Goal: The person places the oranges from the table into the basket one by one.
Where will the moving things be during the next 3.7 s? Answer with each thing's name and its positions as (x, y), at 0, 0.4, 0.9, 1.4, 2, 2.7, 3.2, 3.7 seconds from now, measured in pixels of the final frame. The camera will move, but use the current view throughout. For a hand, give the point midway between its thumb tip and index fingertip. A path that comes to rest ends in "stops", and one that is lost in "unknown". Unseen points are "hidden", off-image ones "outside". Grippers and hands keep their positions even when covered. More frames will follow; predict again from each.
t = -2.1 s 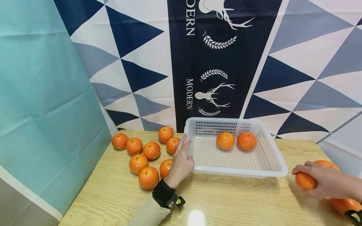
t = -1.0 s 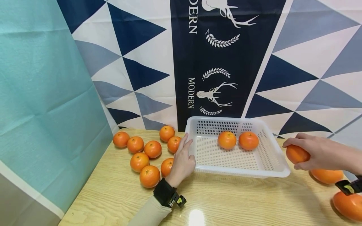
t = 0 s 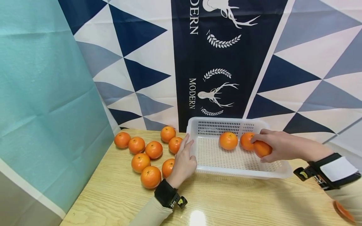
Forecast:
orange: (262, 149) (257, 150) (254, 156) (253, 160) (250, 163) (252, 163) (256, 163) (256, 163)
right hand: (263, 154) (257, 156) (256, 161) (256, 166) (254, 167) (256, 167) (257, 167) (265, 154)

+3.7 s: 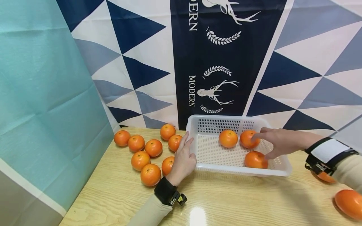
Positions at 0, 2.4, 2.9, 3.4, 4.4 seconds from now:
orange: (325, 174) hidden (326, 171) (325, 157) (289, 140)

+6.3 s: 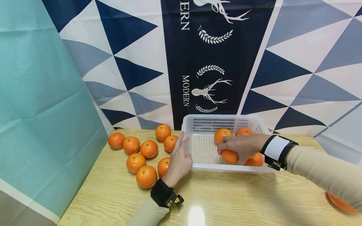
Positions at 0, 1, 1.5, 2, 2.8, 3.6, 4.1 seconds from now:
right hand: (235, 164) (237, 165) (236, 165) (238, 165) (248, 153) (283, 142) (291, 134)

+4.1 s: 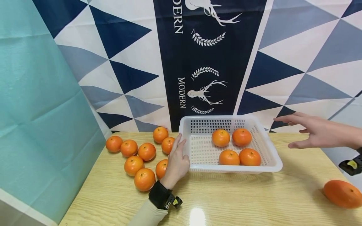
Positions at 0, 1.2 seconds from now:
right hand: (286, 133) (310, 153)

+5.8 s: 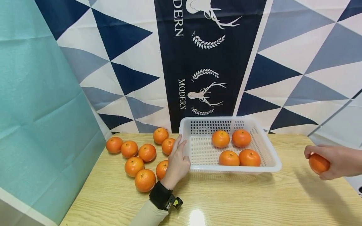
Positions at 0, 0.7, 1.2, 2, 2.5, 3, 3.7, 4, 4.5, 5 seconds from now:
orange: (320, 163) (290, 149) (269, 143) (246, 140) (233, 140) (220, 143) (210, 141) (207, 148) (207, 155) (207, 159)
right hand: (320, 168) (292, 156) (272, 150) (248, 147) (236, 149) (225, 151) (215, 148) (212, 153) (213, 162) (215, 163)

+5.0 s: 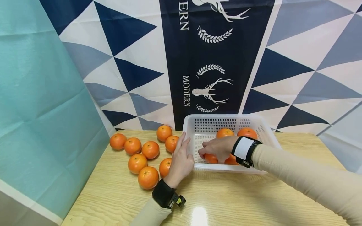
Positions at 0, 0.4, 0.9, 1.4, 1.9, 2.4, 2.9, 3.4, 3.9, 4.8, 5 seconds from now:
right hand: (219, 162) (218, 162) (217, 162) (217, 162) (216, 159) (220, 156) (230, 154) (246, 151) (257, 150) (267, 140) (270, 139)

